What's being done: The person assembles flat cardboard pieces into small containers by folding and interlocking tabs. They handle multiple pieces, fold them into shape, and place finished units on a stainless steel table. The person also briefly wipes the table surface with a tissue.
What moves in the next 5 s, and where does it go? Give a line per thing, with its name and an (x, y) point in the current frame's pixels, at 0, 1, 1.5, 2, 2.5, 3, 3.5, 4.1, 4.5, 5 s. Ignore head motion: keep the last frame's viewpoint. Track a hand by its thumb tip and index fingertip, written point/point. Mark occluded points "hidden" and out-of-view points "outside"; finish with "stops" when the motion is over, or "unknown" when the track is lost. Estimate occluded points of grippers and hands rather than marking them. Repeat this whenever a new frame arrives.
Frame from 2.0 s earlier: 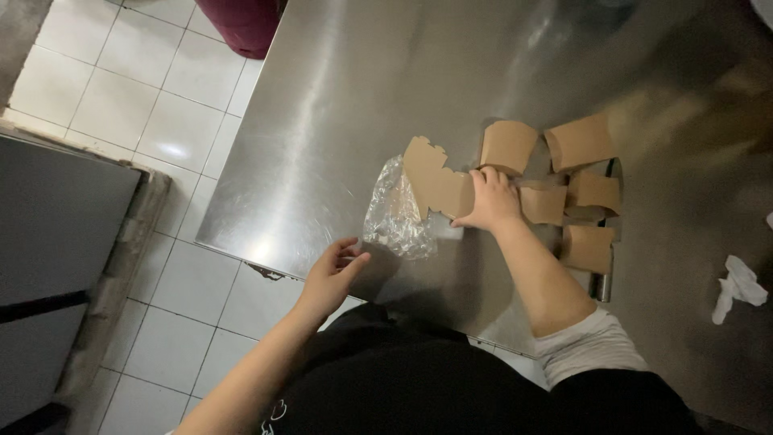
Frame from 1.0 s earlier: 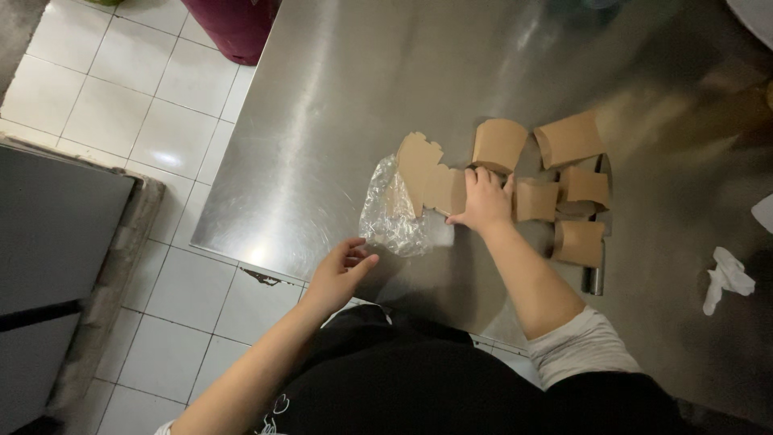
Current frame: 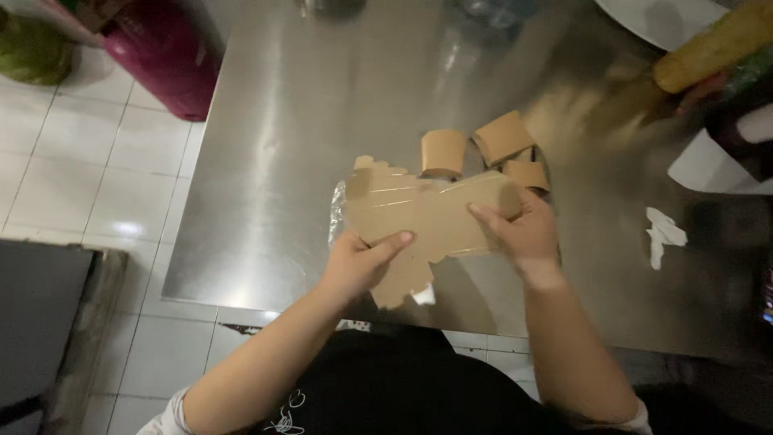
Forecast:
brown die-cut cardboard box blank: (425, 221) (458, 172) (428, 142) (426, 150) (508, 166) (609, 234) (626, 277) (664, 261) (713, 266) (734, 268)
left hand: (397, 239)/(401, 238) (432, 161)/(448, 151) (405, 137)/(412, 147) (393, 147)/(397, 178) (529, 191)/(465, 116) (633, 255)/(610, 190) (608, 220)/(597, 222) (696, 258)/(648, 204) outside/(734, 195) outside
right hand: (482, 211)/(496, 207) (466, 179)/(461, 159) (453, 170)/(435, 154) (440, 189)/(439, 166) (543, 196)/(543, 180) (635, 239)/(630, 223) (642, 239)/(649, 218) (694, 229)/(714, 229) (689, 230)/(688, 210) (703, 217)/(709, 216)

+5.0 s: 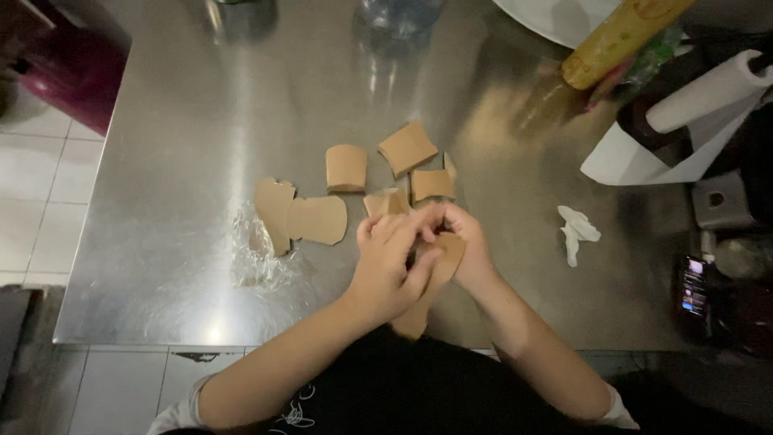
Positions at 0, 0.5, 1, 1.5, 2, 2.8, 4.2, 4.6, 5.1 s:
brown die-cut cardboard box blank: (435, 272) (445, 274) (438, 320) (428, 348) (446, 328) (446, 307) (402, 374) (397, 388) (394, 426)
left hand: (439, 263)/(435, 208) (450, 268)/(436, 222) (434, 270)/(431, 256) (416, 289)/(406, 287) (458, 354)/(457, 283) (422, 297)/(427, 296) (404, 381)/(397, 367) (399, 389)/(394, 379) (389, 404)/(393, 380)
right hand: (419, 231)/(426, 230) (453, 241)/(446, 228) (437, 284)/(442, 233) (427, 305)/(441, 260) (454, 324)/(468, 277) (466, 306)/(488, 279) (417, 384)/(418, 344) (413, 391)/(402, 359) (403, 406)/(399, 376)

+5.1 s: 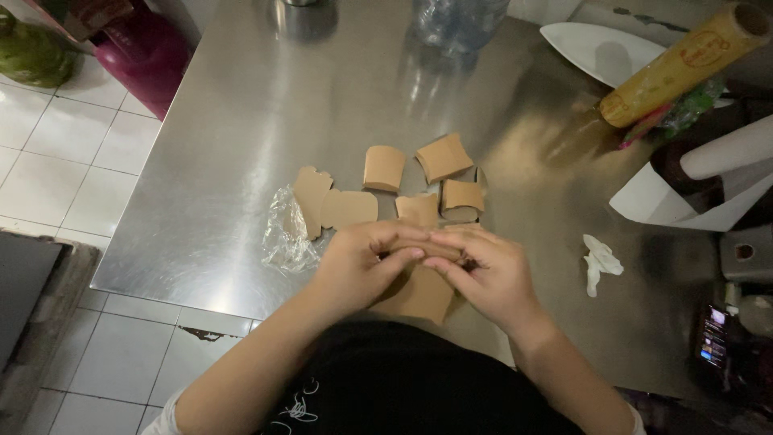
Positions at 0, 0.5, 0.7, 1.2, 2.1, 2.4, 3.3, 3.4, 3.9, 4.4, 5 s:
brown die-cut cardboard box blank: (420, 275) (412, 266) (408, 251) (415, 231) (386, 240) (377, 268) (414, 267) (419, 244) (454, 232) (462, 229) (464, 226)
left hand: (419, 253)/(425, 236) (406, 248)/(413, 222) (401, 253)/(413, 226) (381, 267)/(383, 198) (386, 244)/(368, 190) (385, 235)/(380, 221) (410, 226)/(404, 227) (407, 206)/(404, 204) (437, 216)/(440, 199) (447, 225)/(445, 212) (441, 211)/(440, 204)
right hand: (429, 263)/(430, 234) (426, 254)/(422, 225) (421, 259)/(421, 227) (453, 210)/(454, 186) (394, 246)/(401, 211) (389, 241)/(391, 222) (423, 246)/(414, 226) (444, 252)/(430, 208) (472, 227)/(471, 210) (462, 231)/(468, 223) (470, 224)/(477, 211)

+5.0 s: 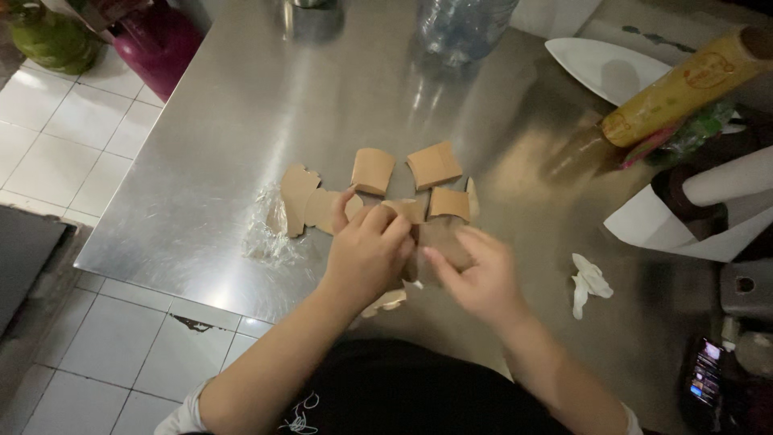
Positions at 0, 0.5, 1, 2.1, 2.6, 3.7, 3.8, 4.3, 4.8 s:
brown die-cut cardboard box blank: (425, 251) (389, 253) (284, 234) (215, 233) (208, 209) (212, 266) (226, 272) (276, 276) (320, 264)
left hand: (404, 234)/(403, 227) (380, 231)/(378, 219) (254, 204)/(245, 198) (191, 256)/(184, 201) (158, 186)/(167, 165) (182, 244)/(178, 232) (201, 251)/(188, 235) (259, 305)/(234, 206) (319, 304)/(285, 182)
right hand: (430, 251)/(438, 237) (392, 254)/(405, 244) (317, 230)/(323, 210) (242, 201)/(244, 191) (163, 281)/(165, 224) (256, 284)/(259, 261) (264, 284)/(271, 262) (330, 300)/(344, 268) (380, 287)/(397, 260)

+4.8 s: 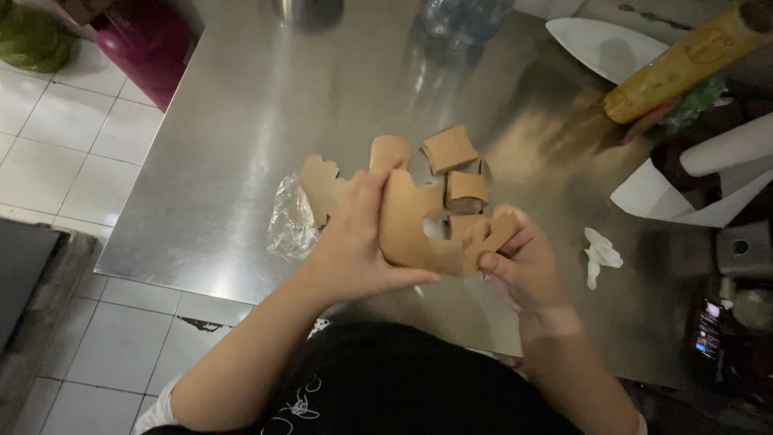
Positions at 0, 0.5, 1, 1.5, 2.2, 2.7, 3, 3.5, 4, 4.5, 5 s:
brown die-cut cardboard box blank: (425, 239) (429, 232) (405, 205) (375, 212) (315, 200) (299, 210) (283, 216) (246, 190) (296, 190) (385, 164) (475, 157)
left hand: (433, 278)/(398, 157) (443, 282)/(416, 155) (424, 230)/(386, 158) (363, 226)/(359, 182) (309, 229)/(269, 148) (278, 239)/(279, 186) (265, 252)/(276, 176) (260, 228)/(238, 143) (301, 242)/(301, 164) (351, 216)/(339, 190) (448, 205)/(429, 158)
right hand: (486, 258)/(492, 232) (476, 227)/(465, 210) (423, 223)/(419, 179) (398, 222)/(381, 201) (339, 224)/(324, 195) (313, 230)/(306, 208) (301, 237)/(291, 207) (269, 219)/(281, 191) (314, 224)/(315, 220) (414, 207)/(412, 206) (484, 214)/(502, 188)

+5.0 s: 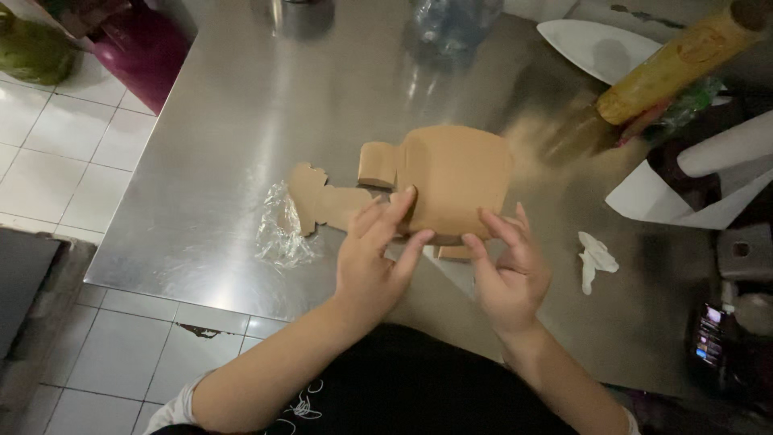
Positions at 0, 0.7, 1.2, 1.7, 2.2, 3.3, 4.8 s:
brown die-cut cardboard box blank: (453, 184) (507, 201) (484, 206) (427, 216) (414, 187) (373, 244) outside
left hand: (425, 235)/(403, 188) (485, 248)/(481, 213) (481, 252)/(454, 189) (435, 242)/(408, 179) (390, 231)/(385, 187) (378, 256)/(340, 192) outside
right hand: (465, 240)/(482, 215) (499, 252)/(522, 207) (489, 254)/(495, 204) (448, 243)/(443, 207) (417, 236)/(430, 193) (416, 234)/(407, 211) outside

